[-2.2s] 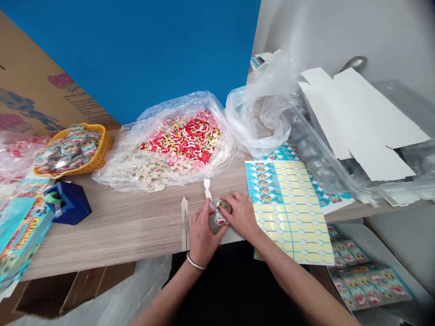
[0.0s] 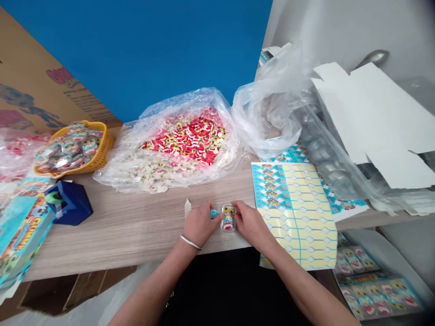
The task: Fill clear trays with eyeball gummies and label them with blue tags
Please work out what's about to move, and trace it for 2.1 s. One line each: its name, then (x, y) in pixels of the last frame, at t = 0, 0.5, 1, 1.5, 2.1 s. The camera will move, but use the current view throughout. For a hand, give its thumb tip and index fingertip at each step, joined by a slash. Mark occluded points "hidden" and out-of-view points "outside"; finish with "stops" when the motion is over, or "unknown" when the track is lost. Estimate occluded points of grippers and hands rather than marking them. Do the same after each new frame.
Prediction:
clear tray filled with eyeball gummies: (228, 218) (198, 258) (194, 246) (232, 245) (240, 230)
blue tag sticker: (220, 214) (188, 258) (191, 245) (223, 242) (226, 231)
left hand: (221, 214)/(213, 213) (194, 264)/(197, 261) (195, 246)/(193, 242) (235, 249)/(235, 248) (241, 232)/(232, 225)
right hand: (237, 215)/(231, 207) (205, 249)/(200, 244) (215, 241)/(219, 245) (242, 245)/(240, 239) (245, 228)/(243, 229)

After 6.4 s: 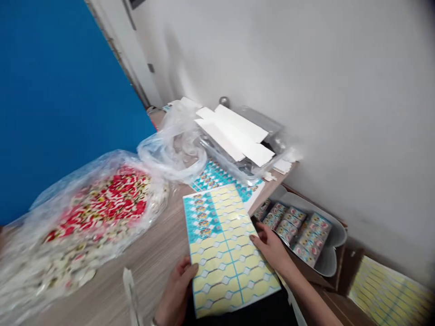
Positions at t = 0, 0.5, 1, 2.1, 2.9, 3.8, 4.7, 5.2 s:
yellow sheet of blue tag stickers: (226, 246) (222, 232) (220, 230) (225, 213) (221, 200) stops
left hand: (200, 266)/(202, 261) (194, 224)/(192, 219) (198, 220)/(194, 218) (197, 247)/(192, 246) (138, 261)/(143, 255) (97, 203)/(80, 190) unknown
right hand: (252, 235)/(252, 224) (241, 218)/(238, 212) (219, 212)/(215, 200) (214, 223)/(212, 205) (192, 229)/(191, 207) (179, 159)/(180, 157) (185, 171)/(187, 170) (281, 140)/(282, 140)

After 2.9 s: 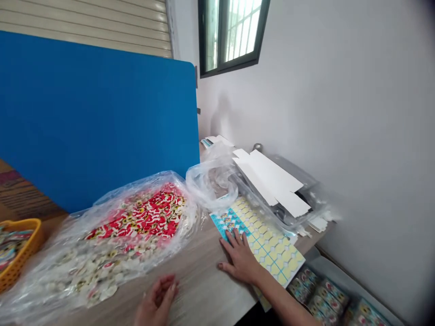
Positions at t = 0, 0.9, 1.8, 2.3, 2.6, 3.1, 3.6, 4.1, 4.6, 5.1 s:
stack of small clear trays: hidden hidden hidden hidden (323, 190) (234, 270) (214, 297) (220, 293) (203, 288) (213, 281)
left hand: (179, 286)/(175, 281) (150, 212)/(142, 197) unknown
right hand: (222, 268)/(222, 241) (216, 188)/(216, 186) (229, 203)/(230, 202) (322, 195)/(323, 195) (333, 192)/(330, 192) (235, 285)/(232, 280) (218, 299)/(215, 298) (223, 290)/(225, 298) (218, 251)/(218, 254) (218, 277)/(220, 285)

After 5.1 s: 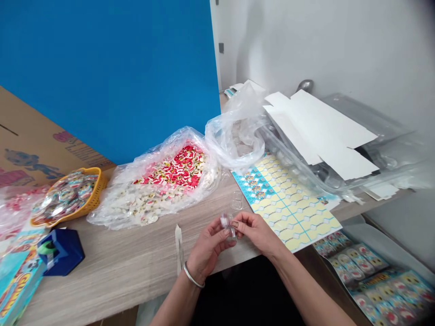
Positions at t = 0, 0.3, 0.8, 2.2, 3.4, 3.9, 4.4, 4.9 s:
stack of small clear trays: (228, 226) (220, 223) (228, 225) (218, 217) hidden hidden hidden hidden
stack of small clear trays: hidden hidden hidden hidden hidden hidden (359, 154) (221, 221)
left hand: (231, 231)/(231, 219) (226, 229)/(222, 215) (234, 233)/(228, 214) (222, 222)/(217, 211) unknown
right hand: (233, 224)/(235, 230) (243, 194)/(242, 199) (229, 226)/(230, 230) (240, 190)/(241, 194) (377, 163)/(363, 166) (377, 151)/(385, 147) (371, 157)/(361, 159) (231, 220)/(233, 218)

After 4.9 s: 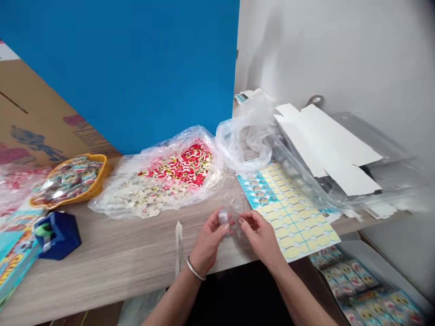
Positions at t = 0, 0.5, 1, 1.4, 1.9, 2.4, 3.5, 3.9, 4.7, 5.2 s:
left hand: (229, 225)/(226, 210) (236, 227)/(234, 214) (234, 225)/(235, 219) (233, 222)/(228, 213) (236, 227)/(236, 215) (235, 227)/(235, 217) (234, 223)/(230, 211) (229, 221)/(227, 212) (232, 222)/(227, 211) (225, 218)/(222, 210)
right hand: (236, 221)/(237, 219) (234, 222)/(235, 225) (237, 221)/(237, 225) (249, 199)/(249, 202) (235, 221)/(235, 225) (235, 221)/(236, 226) (232, 217)/(234, 224) (232, 217)/(232, 223) (231, 219)/(232, 224) (236, 216)/(236, 221)

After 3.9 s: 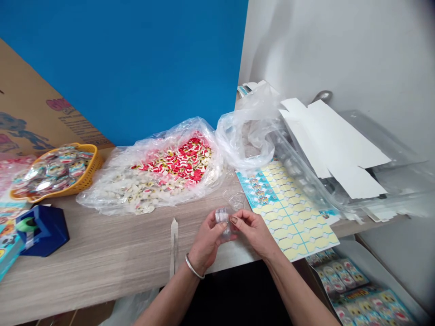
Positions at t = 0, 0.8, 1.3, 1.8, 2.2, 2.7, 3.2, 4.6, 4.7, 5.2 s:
stack of small clear trays: (223, 221) (225, 222) (220, 221) (215, 219) (219, 218) (218, 216) (221, 219) (212, 217) (215, 218) (219, 223)
left hand: (229, 222)/(226, 212) (232, 224)/(227, 211) (225, 219)/(221, 210) (221, 217)/(217, 210) (226, 219)/(220, 209) (226, 221)/(219, 206) (226, 223)/(220, 208) (219, 223)/(213, 210) (222, 225)/(216, 210) (224, 227)/(219, 211)
right hand: (232, 218)/(232, 224) (231, 221)/(232, 226) (237, 217)/(236, 222) (240, 191)/(240, 194) (235, 210)/(234, 216) (232, 209)/(229, 209) (233, 216)/(232, 220) (232, 197)/(229, 196) (227, 212)/(223, 212) (227, 220)/(227, 225)

